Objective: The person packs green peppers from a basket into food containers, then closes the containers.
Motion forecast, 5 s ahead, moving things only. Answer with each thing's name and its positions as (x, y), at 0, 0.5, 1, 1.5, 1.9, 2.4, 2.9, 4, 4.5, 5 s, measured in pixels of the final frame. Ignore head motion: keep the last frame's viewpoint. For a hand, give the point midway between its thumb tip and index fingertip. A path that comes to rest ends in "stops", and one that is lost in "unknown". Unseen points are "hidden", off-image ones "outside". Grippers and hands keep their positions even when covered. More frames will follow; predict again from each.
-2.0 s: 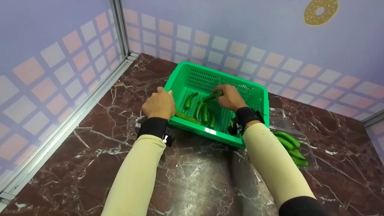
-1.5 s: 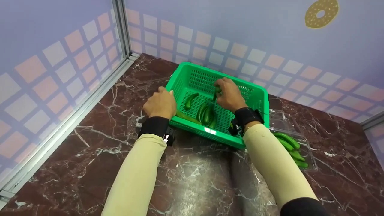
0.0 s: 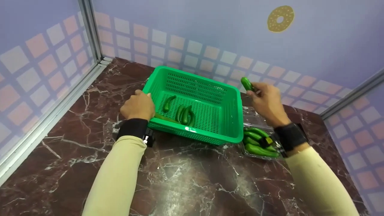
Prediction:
green pepper: (248, 85) (262, 116) (252, 135) (249, 134) (247, 140) (245, 144) (245, 145) (245, 146) hidden hidden
right hand: (244, 87) (260, 120) (254, 142) (248, 142) (246, 145) (245, 150) (247, 150) (248, 150) (228, 110) unknown

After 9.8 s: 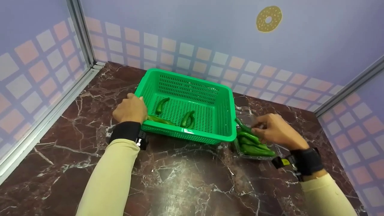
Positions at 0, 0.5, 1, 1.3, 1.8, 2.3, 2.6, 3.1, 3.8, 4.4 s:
slender green pepper: (244, 127) (247, 135) (244, 137) (243, 137) (241, 137) (239, 138) (239, 139) (239, 138) hidden hidden
right hand: (248, 129) (251, 140) (245, 135) (246, 133) (238, 135) (239, 142) (241, 140) (236, 121) (188, 94) (184, 117)

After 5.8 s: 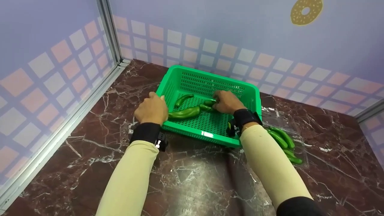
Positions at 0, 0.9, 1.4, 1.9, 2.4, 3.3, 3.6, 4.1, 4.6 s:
pair of green peppers: (209, 105) (205, 105) (202, 105) (202, 105) (202, 106) (221, 94) (237, 92) (276, 97) (302, 126)
right hand: (210, 100) (208, 109) (205, 109) (204, 110) (208, 111) (226, 99) (242, 97) (277, 104) (297, 128)

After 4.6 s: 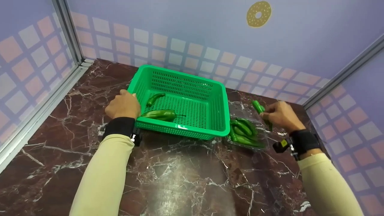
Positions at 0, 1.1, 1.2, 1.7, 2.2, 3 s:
pair of green peppers: (262, 113) (258, 129) (257, 129) (257, 130) (255, 125) (255, 125)
right hand: (258, 116) (255, 124) (255, 123) (252, 119) (254, 117) (182, 90)

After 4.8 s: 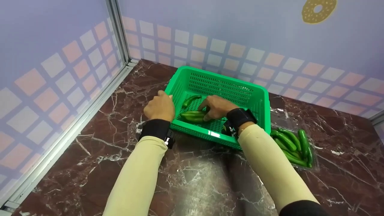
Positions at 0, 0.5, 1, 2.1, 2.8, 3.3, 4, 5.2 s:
large light-green pepper: (195, 116) (198, 112) (205, 105) (246, 105) (284, 121) (287, 138) (284, 143) hidden
right hand: (199, 112) (202, 109) (209, 102) (251, 103) (286, 121) (289, 136) (289, 142) unknown

